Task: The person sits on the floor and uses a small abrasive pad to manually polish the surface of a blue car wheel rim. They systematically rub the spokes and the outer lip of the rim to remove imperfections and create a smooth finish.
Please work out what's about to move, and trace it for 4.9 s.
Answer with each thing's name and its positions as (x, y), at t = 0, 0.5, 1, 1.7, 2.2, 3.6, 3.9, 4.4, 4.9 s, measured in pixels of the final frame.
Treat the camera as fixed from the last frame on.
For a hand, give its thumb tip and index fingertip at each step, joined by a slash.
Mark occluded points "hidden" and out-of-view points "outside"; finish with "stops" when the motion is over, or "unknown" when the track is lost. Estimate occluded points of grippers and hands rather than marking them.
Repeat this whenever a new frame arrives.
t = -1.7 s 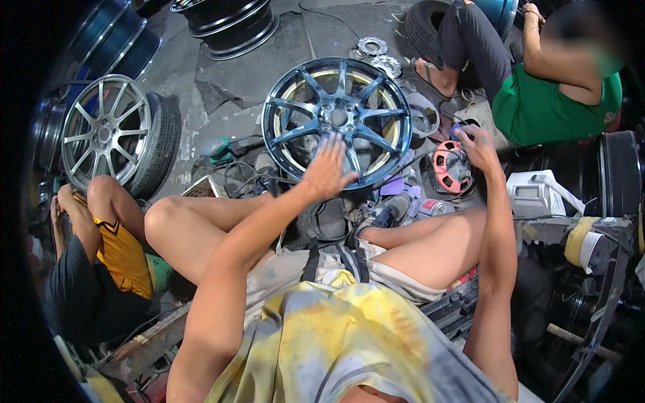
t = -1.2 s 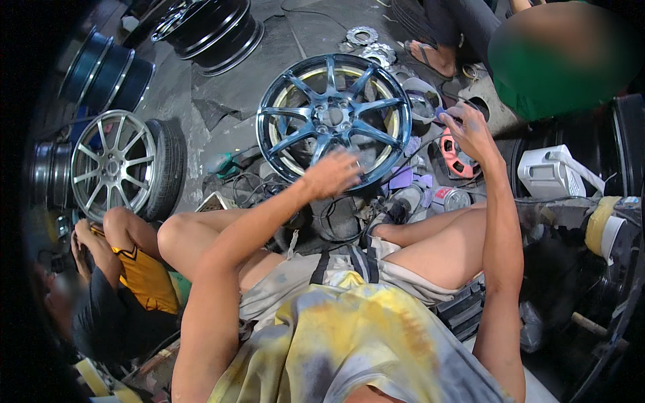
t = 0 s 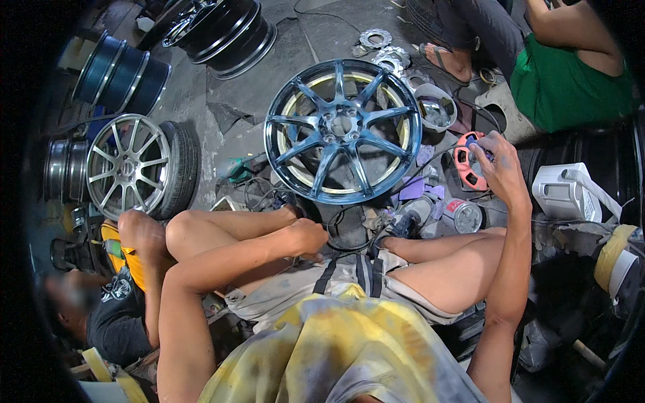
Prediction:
small folded purple sandpaper: (476, 149) (466, 142) (457, 136) (455, 142) (444, 142) (337, 76) (340, 72) (341, 71) (336, 76)
left hand: (320, 263)/(311, 244) (326, 260)/(322, 247) (338, 143)/(329, 137) (344, 90)/(340, 79) (346, 104)/(339, 104) (317, 114)/(305, 125) stops
right hand: (475, 147)/(479, 145) (463, 142)/(470, 139) (450, 135)/(465, 138) (449, 142)/(459, 140) (443, 142)/(447, 137) (338, 82)/(337, 79) (343, 79)/(343, 77) (342, 75)/(342, 71) (338, 80)/(339, 77)

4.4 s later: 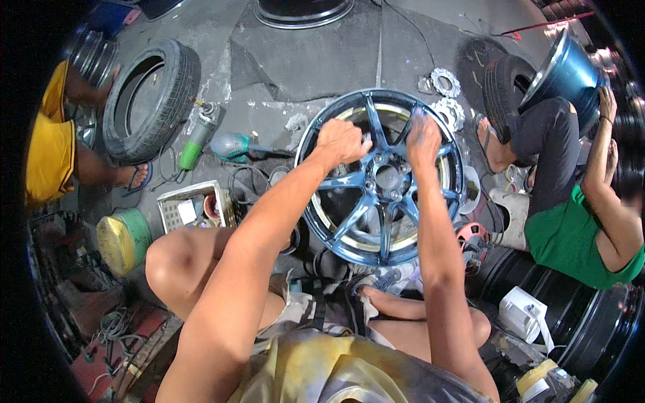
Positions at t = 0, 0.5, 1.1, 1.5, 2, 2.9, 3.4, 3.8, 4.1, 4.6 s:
small folded purple sandpaper: (417, 115) (413, 120) (414, 122) (409, 129) (416, 118) (417, 117) (410, 127) (418, 115) (416, 116) (410, 126)
right hand: (416, 121)/(417, 115) (413, 127)/(415, 122) (412, 128)/(411, 128) (408, 134)/(408, 127) (414, 122)/(416, 118) (415, 126)/(419, 114) (410, 133)/(409, 124) (417, 122)/(415, 116) (414, 127)/(413, 121) (406, 138)/(406, 133)

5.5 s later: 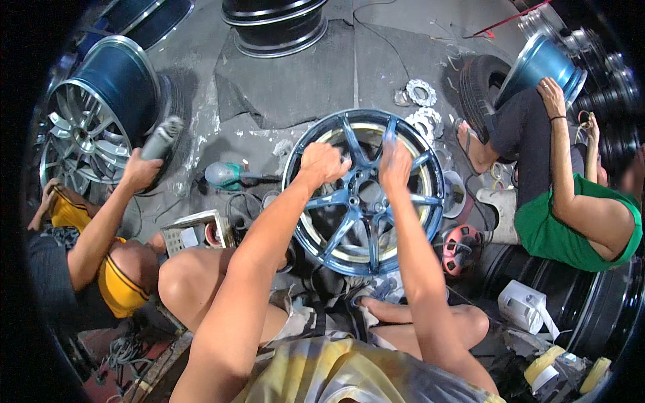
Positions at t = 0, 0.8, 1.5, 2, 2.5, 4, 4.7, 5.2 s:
small folded purple sandpaper: (389, 140) (393, 128) (396, 123) (390, 140) (397, 129) (394, 141) (396, 137) (480, 224)
right hand: (387, 145)/(387, 139) (392, 133)/(392, 128) (396, 134)/(395, 123) (389, 143)/(389, 134) (394, 132)/(394, 126) (392, 148)/(392, 140) (393, 139)/(395, 134) (478, 225)/(477, 221)

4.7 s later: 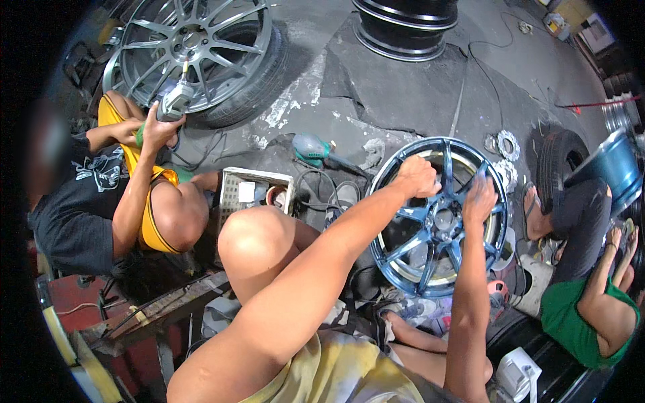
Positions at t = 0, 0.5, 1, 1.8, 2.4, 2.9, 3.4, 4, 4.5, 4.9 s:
small folded purple sandpaper: (480, 178) (519, 284) (517, 301) (498, 299) (497, 299) (494, 293) (494, 299) (489, 300) stops
left hand: (437, 188)/(420, 181) (437, 183)/(419, 175) (442, 176)/(442, 161) (462, 188)/(471, 167) (453, 190)/(465, 174) (460, 160)/(473, 159) (423, 176)/(426, 152) (417, 230)/(431, 222) (414, 201)/(428, 180) (421, 216)/(428, 187)
right hand: (477, 179)/(480, 175) (518, 284)/(518, 281) (516, 305)/(516, 302) (499, 303)/(499, 302) (496, 302)/(499, 299) (494, 299)/(495, 299) (495, 304)/(496, 303) stops

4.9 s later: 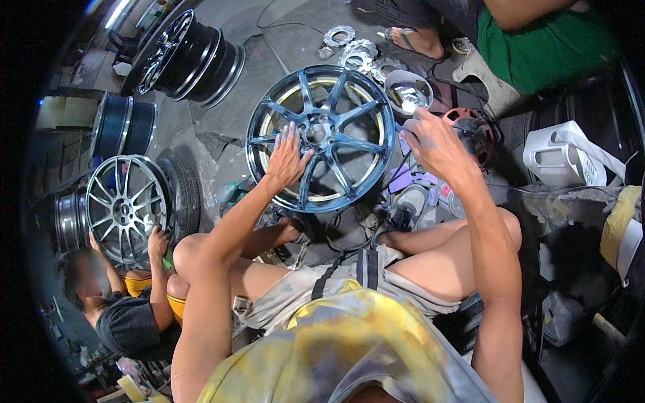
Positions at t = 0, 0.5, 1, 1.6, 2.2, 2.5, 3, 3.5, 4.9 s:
small folded purple sandpaper: (405, 141) (408, 141) (411, 142) (405, 142) (403, 162) (389, 153) hidden hidden hidden
left hand: (313, 152)/(298, 132) (307, 158)/(296, 139) (297, 153)/(295, 138) (298, 149)/(282, 159) (307, 148)/(296, 166) (306, 148)/(308, 168) (333, 170)/(324, 176) (309, 217)/(298, 195) (253, 179)/(243, 172)
right hand: (408, 134)/(416, 136) (413, 137)/(420, 139) (419, 139)/(425, 138) (414, 144)/(419, 134) (396, 162)/(397, 163) (390, 149)/(391, 156) (414, 179)/(429, 169) (404, 180)/(418, 172) (404, 181)/(423, 177)

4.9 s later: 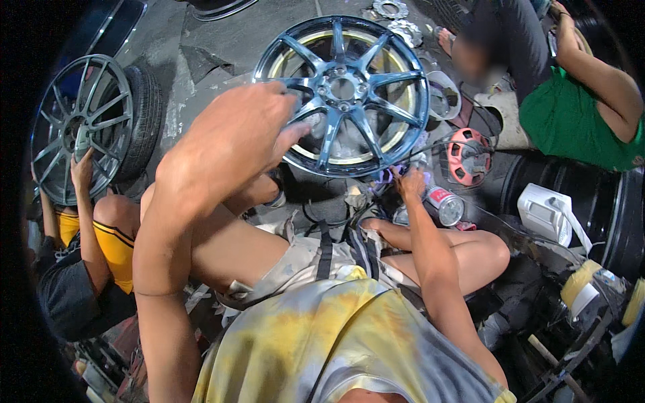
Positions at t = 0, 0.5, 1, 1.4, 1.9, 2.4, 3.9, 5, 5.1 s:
purple sandpaper disc: hidden hidden (422, 189) (394, 209) (396, 179) (359, 178) (318, 164) (318, 168) (310, 169)
left hand: (298, 132)/(277, 116) (279, 191)/(277, 189) (321, 231)/(322, 224) (360, 206)/(349, 195) (367, 179)/(363, 186) (356, 284)/(344, 274) (322, 281)/(321, 269) (327, 277)/(325, 267) (329, 279)/(327, 269)
right hand: (392, 168)/(409, 170) (393, 169)/(400, 166) (418, 176)/(419, 171) (388, 198)/(385, 191) (404, 200)/(411, 169) (352, 188)/(362, 176) (319, 169)/(323, 165) (319, 178)/(313, 163) (316, 179)/(308, 164)

